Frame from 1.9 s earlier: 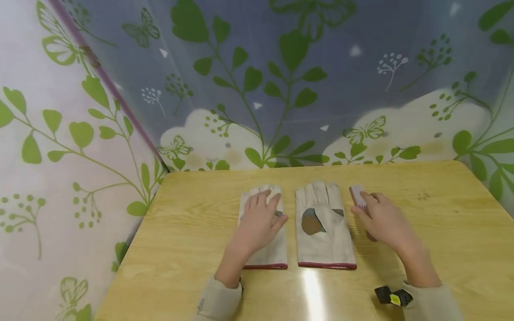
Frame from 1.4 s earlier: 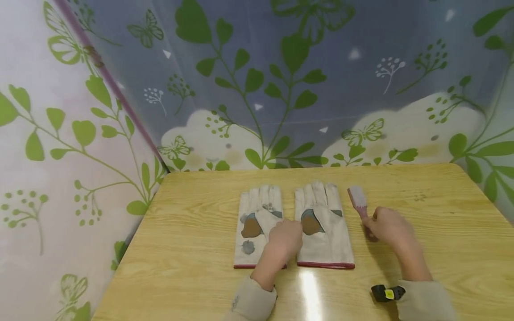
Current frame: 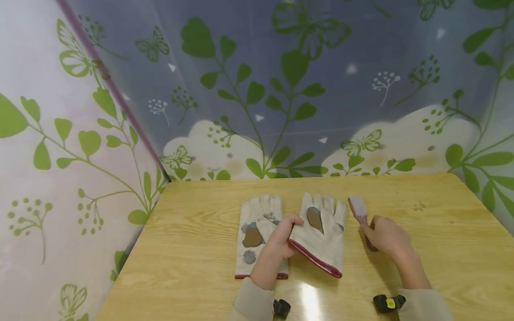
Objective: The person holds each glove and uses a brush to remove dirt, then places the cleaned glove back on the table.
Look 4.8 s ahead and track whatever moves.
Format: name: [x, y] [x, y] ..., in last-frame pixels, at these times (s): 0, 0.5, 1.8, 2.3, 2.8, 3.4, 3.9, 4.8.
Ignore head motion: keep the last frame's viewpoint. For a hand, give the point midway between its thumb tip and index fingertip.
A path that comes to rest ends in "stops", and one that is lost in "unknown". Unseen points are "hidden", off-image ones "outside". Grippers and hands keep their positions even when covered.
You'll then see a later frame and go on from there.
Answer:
white work glove with red cuff trim: [320, 235] [325, 225] [299, 196] [300, 198] [302, 199] [306, 199] [310, 203] [315, 206]
pink scrub brush: [363, 222] [363, 220] [364, 219] [363, 219] [369, 195] [370, 185] [338, 193] [322, 203]
left hand: [305, 219] [304, 217] [280, 196] [282, 199] [284, 197] [287, 195] [292, 197] [297, 191]
right hand: [360, 229] [361, 227] [363, 231] [364, 230] [364, 200] [366, 186] [338, 200] [324, 208]

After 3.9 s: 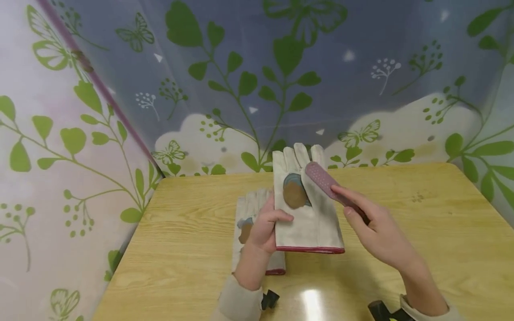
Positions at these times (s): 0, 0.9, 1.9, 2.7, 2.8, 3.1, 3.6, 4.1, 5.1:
pink scrub brush: [335, 191] [319, 201] [325, 195] [323, 199] [313, 204] [317, 187] [339, 179] [305, 199] [322, 183]
left hand: [288, 194] [293, 188] [293, 191] [290, 188] [290, 188] [289, 185] [286, 183] [283, 181] [289, 185]
right hand: [335, 197] [321, 205] [320, 201] [323, 202] [316, 206] [315, 192] [336, 184] [308, 198] [320, 189]

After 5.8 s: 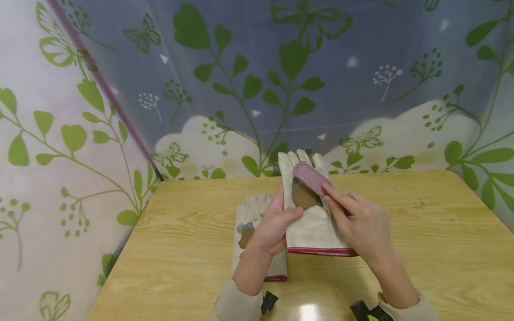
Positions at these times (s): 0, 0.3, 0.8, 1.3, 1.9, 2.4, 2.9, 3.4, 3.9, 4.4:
white work glove with red cuff trim: [313, 204] [308, 199] [311, 201] [306, 197] [308, 197] [313, 201] [307, 197] [301, 193] [299, 191] [297, 190]
pink scrub brush: [325, 189] [323, 194] [328, 186] [312, 200] [321, 198] [326, 188] [324, 201] [325, 203] [336, 201] [328, 217]
left hand: [297, 188] [293, 189] [297, 191] [293, 190] [293, 189] [300, 193] [288, 187] [283, 185] stops
right hand: [322, 192] [321, 197] [326, 190] [313, 203] [320, 201] [323, 193] [323, 206] [325, 209] [332, 206] [325, 217]

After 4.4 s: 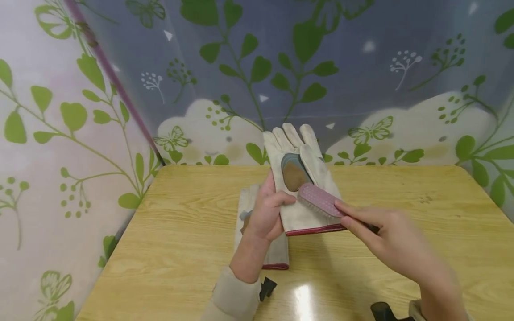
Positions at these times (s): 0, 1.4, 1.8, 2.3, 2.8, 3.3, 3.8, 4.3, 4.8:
pink scrub brush: [338, 210] [344, 208] [326, 200] [337, 190] [325, 187] [316, 193] [314, 190] [321, 189] [329, 190]
right hand: [335, 209] [341, 209] [327, 205] [333, 196] [320, 195] [314, 198] [313, 196] [321, 191] [331, 190]

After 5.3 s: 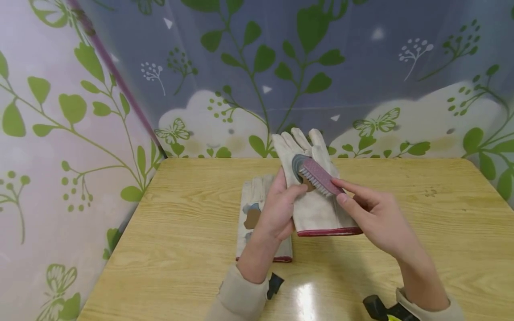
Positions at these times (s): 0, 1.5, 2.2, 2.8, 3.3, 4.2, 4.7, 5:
white work glove with red cuff trim: [314, 184] [313, 183] [321, 185] [324, 187] [299, 175] [314, 183] [317, 185] [320, 183]
pink scrub brush: [334, 187] [332, 179] [347, 172] [344, 175] [336, 200] [357, 188] [354, 200] [337, 193]
left hand: [299, 168] [302, 171] [305, 173] [309, 173] [287, 165] [295, 174] [297, 175] [303, 178]
right hand: [334, 187] [330, 184] [341, 177] [342, 177] [332, 201] [349, 193] [349, 202] [335, 196]

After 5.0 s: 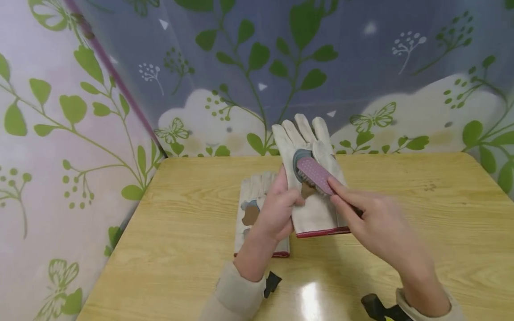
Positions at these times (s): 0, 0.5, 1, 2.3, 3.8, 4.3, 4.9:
pink scrub brush: [329, 186] [343, 180] [337, 178] [329, 190] [327, 183] [333, 189] [343, 190]
right hand: [327, 189] [337, 184] [331, 182] [325, 191] [325, 186] [327, 189] [338, 190]

